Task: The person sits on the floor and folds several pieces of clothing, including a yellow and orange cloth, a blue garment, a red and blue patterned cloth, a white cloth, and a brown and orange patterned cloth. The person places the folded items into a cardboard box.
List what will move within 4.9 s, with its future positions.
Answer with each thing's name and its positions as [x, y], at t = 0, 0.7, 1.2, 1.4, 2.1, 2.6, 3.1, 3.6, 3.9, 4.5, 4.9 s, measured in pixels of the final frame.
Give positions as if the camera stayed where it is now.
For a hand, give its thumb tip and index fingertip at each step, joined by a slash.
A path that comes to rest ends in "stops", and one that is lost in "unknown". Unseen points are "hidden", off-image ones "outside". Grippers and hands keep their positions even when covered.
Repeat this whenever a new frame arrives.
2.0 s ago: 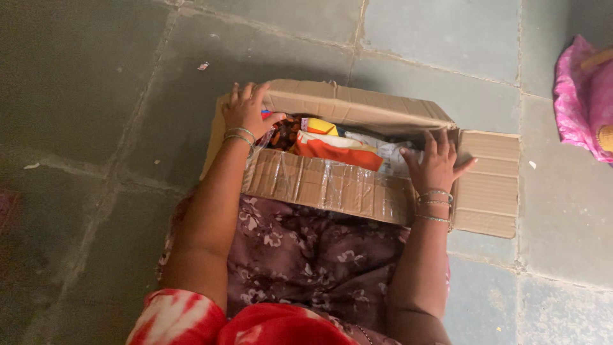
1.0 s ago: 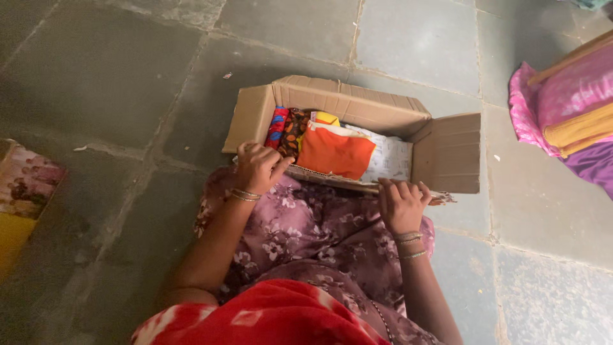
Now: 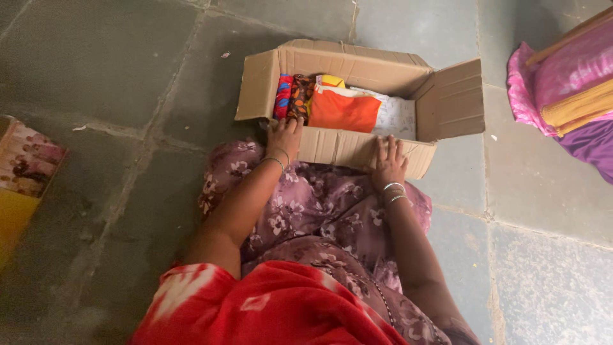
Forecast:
yellow and orange cloth: [343, 107] [343, 107] [343, 107] [340, 125] [318, 124] [143, 105] [197, 153] stops
brown and orange patterned cloth: [300, 98] [300, 98] [300, 98] [300, 98] [300, 98] [300, 98] [300, 98] [314, 115] [312, 116] [263, 84] [200, 95]
left hand: [297, 149]/[300, 120] [287, 136]/[286, 136] [307, 139]/[305, 142] [306, 137]/[306, 139] [296, 110]/[304, 106] [138, 116]/[130, 101] [235, 114]/[220, 99] [305, 133]/[293, 127] [301, 133]/[288, 128] [253, 85]/[245, 76] [226, 92]/[202, 87]
right hand: [368, 167]/[380, 138] [370, 156]/[377, 153] [348, 147]/[353, 161] [349, 151]/[356, 148] [328, 188]/[333, 189] [330, 179]/[334, 186] [329, 179]/[334, 187] [331, 179]/[336, 187] [331, 178]/[336, 187] [331, 177]/[339, 184] [331, 180]/[343, 188]

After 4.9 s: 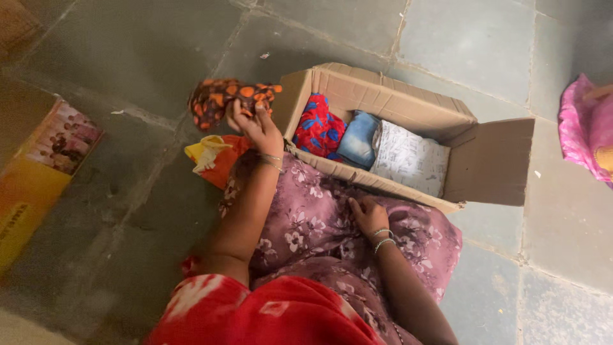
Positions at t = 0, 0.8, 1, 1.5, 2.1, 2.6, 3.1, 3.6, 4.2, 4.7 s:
brown and orange patterned cloth: [230, 100] [223, 124] [223, 124] [223, 124] [223, 124] [223, 124] hidden hidden hidden hidden
white printed cloth: [410, 159] [420, 163] [428, 158] [294, 25] [254, 114] stops
red cloth with blue leaves: [318, 127] [318, 127] [318, 127] [318, 127] [326, 133] [326, 134] [230, 56] [211, 130] stops
blue denim shorts: [360, 139] [360, 139] [360, 139] [360, 139] [360, 139] [360, 139] [360, 139] [378, 144] [386, 138] [257, 85]
left hand: [257, 102]/[234, 94] [418, 146]/[399, 149] [422, 137]/[409, 146] [259, 42]/[264, 34] [313, 111]/[314, 106] [330, 130]/[319, 129] [260, 86]/[255, 82] [367, 132]/[357, 133] [369, 123]/[368, 129] [220, 99]/[218, 99]

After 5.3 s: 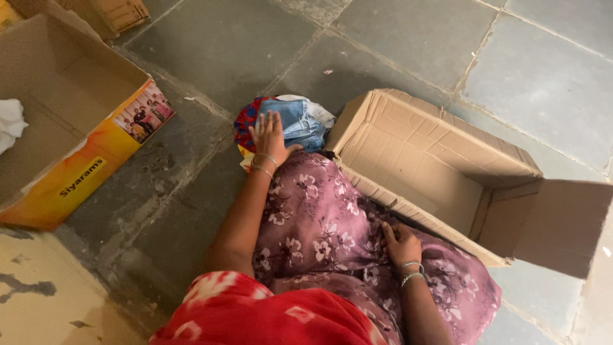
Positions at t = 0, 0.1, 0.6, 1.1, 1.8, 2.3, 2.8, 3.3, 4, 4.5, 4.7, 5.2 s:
blue denim shorts: [290, 125] [291, 125] [320, 79] [386, 214] [404, 254] [395, 267] [396, 267] [402, 268] [400, 269] [396, 236] [344, 196] [315, 204]
left hand: [300, 144]/[275, 111] [293, 141]/[278, 116] [311, 88]/[328, 89] [335, 189]/[361, 192] [329, 235]/[340, 212] [328, 252]/[344, 231] [326, 250]/[344, 229] [326, 237]/[335, 238] [337, 242]/[340, 229] [322, 209]/[331, 189] [275, 178]/[270, 152] [324, 263]/[334, 213]
right hand: [384, 225]/[387, 237] [384, 225]/[389, 237] [384, 225]/[387, 236] [455, 255]/[422, 233] [480, 298]/[473, 286] [438, 329]/[451, 295] [469, 324]/[458, 308] outside/[443, 307] [440, 331]/[452, 301] [439, 289]/[455, 278] [397, 261]/[402, 243] [351, 274]/[368, 237]

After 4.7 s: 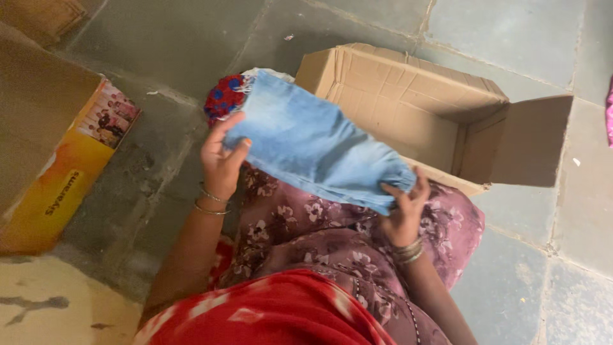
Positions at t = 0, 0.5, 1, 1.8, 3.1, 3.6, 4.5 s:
blue denim shorts: [316, 144] [291, 163] [281, 165] [301, 168] [291, 174] [301, 180] [345, 117]
left hand: [247, 143]/[236, 117] [314, 218]/[315, 170] [320, 204]/[332, 162] [306, 175]/[319, 165] [256, 152]/[260, 145] [280, 179]/[282, 169] [339, 105]/[329, 97]
right hand: [381, 201]/[382, 183] [342, 224]/[351, 186] [352, 204]/[361, 180] [385, 194]/[395, 180] [367, 200]/[370, 195] [354, 206]/[358, 214] [355, 204]/[355, 211]

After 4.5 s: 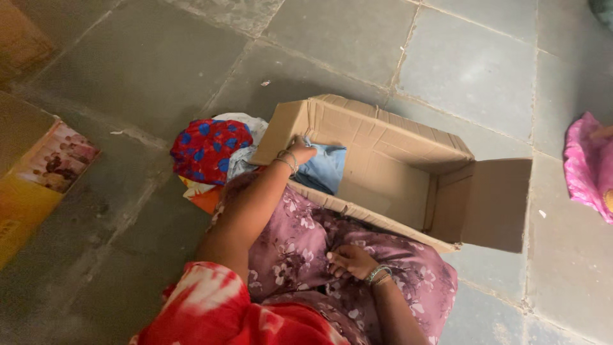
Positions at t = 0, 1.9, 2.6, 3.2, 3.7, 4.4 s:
red cloth with blue leaves: [210, 149] [210, 149] [199, 150] [304, 142] [359, 261] [358, 260]
right hand: [331, 255]/[332, 262] [335, 251]/[334, 259] [333, 252]/[332, 259] [348, 236]/[335, 244] [391, 259]/[387, 244] [361, 274]/[366, 244]

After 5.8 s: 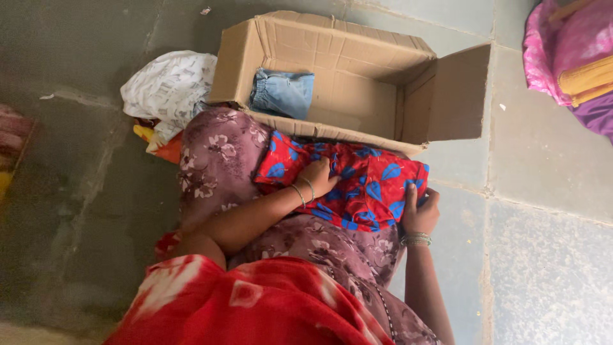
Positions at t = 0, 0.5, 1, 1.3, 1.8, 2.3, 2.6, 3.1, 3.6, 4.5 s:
red cloth with blue leaves: [350, 182] [337, 177] [312, 176] [312, 177] [308, 176] [312, 172] [312, 168] [307, 162] [288, 149] [319, 94]
left hand: [338, 177]/[325, 167] [251, 120]/[260, 116] [161, 129]/[162, 118] [195, 139]/[181, 122] [274, 213]/[295, 195] [284, 165]/[278, 156] [291, 162]/[291, 150] [318, 199]/[332, 165] [318, 194]/[319, 165] [313, 88]/[333, 81]
right hand: [412, 186]/[424, 192] [416, 184]/[425, 186] [453, 188]/[459, 189] [406, 211]/[425, 194] [387, 223]/[381, 209] [394, 174]/[400, 172] [413, 167]/[423, 167] [424, 206]/[414, 203] [388, 199]/[394, 152] [361, 187]/[372, 172]

